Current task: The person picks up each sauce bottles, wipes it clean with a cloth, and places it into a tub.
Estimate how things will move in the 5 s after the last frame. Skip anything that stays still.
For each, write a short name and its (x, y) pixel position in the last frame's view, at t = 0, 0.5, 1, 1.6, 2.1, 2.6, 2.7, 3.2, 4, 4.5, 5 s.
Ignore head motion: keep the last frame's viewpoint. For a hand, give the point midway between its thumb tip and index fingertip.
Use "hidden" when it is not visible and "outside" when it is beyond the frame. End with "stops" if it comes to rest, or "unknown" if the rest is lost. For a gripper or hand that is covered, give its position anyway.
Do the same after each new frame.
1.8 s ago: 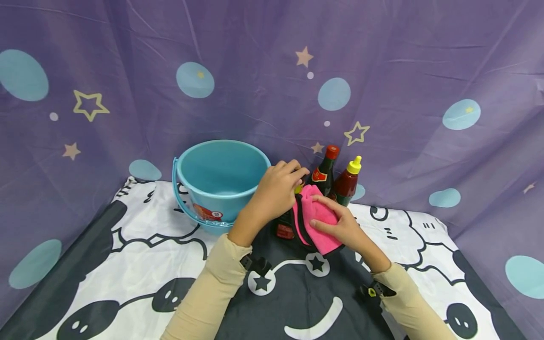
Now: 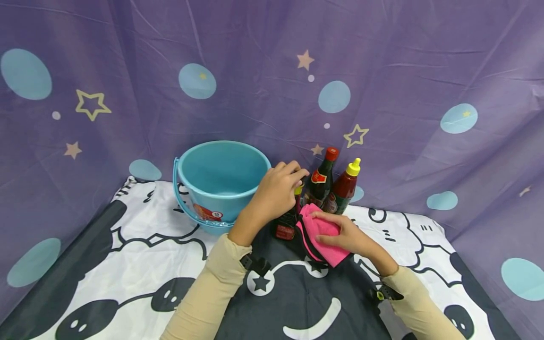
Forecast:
pink cloth with black trim: (321, 236) (320, 245) (334, 220) (338, 198) (333, 204) (321, 212) (320, 214) (317, 220) (316, 225) stops
right hand: (306, 229) (305, 240) (318, 212) (331, 186) (324, 193) (307, 204) (306, 205) (303, 212) (303, 217) stops

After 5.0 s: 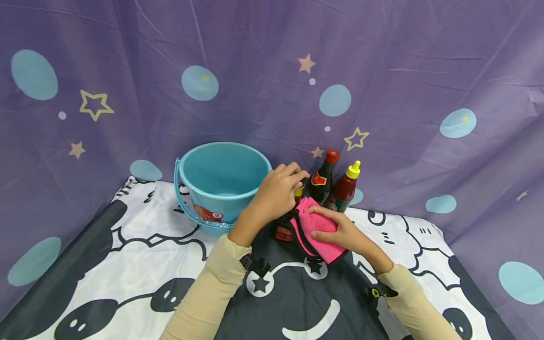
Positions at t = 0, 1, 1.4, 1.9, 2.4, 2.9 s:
pink cloth with black trim: (316, 230) (322, 244) (327, 238) (332, 236) (331, 230) (334, 229)
right hand: (304, 223) (305, 240) (310, 234) (315, 229) (314, 223) (316, 220)

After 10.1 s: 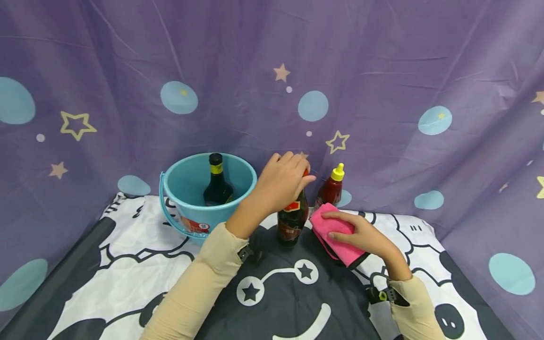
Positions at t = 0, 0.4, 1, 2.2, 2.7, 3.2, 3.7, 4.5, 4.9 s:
pink cloth with black trim: (337, 235) (336, 235) (336, 234) (332, 212) (316, 217) (312, 214) (315, 216) (311, 218) (310, 220)
dark sauce bottle with red cap: (292, 212) (284, 227) (283, 226) (282, 225) (281, 224) (280, 222) stops
left hand: (304, 175) (296, 191) (293, 192) (290, 188) (290, 187) (288, 187) (290, 186) (290, 186) (288, 182)
right hand: (320, 227) (319, 227) (319, 227) (333, 195) (308, 203) (302, 202) (304, 208) (298, 211) (296, 213)

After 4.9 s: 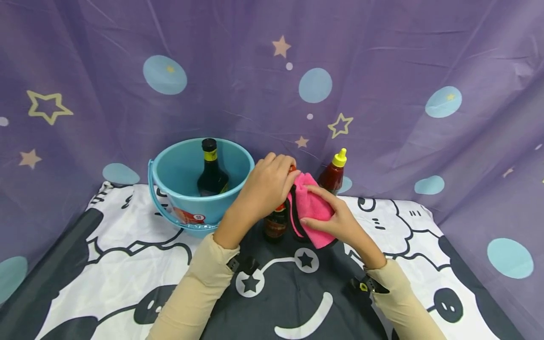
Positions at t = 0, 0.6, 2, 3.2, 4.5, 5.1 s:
pink cloth with black trim: (312, 211) (310, 216) (315, 232) (311, 238) (327, 197) (306, 202)
right hand: (297, 204) (298, 211) (299, 230) (301, 239) (333, 180) (301, 190)

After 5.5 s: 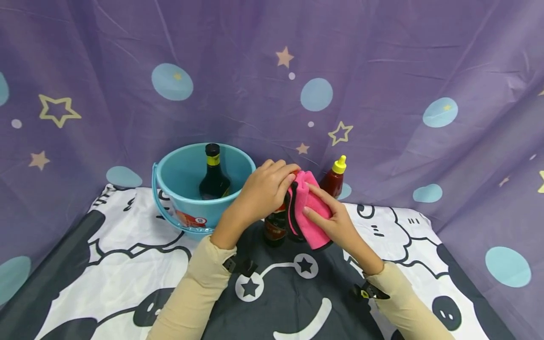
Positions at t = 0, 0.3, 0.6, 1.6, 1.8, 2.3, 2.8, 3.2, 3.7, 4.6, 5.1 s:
pink cloth with black trim: (309, 209) (308, 210) (311, 214) (311, 221) (313, 223) (314, 228) (315, 230) (317, 232) (317, 238) (310, 247) (310, 249)
right hand: (300, 199) (299, 201) (299, 204) (300, 211) (300, 214) (301, 218) (303, 221) (303, 223) (302, 230) (294, 241) (294, 243)

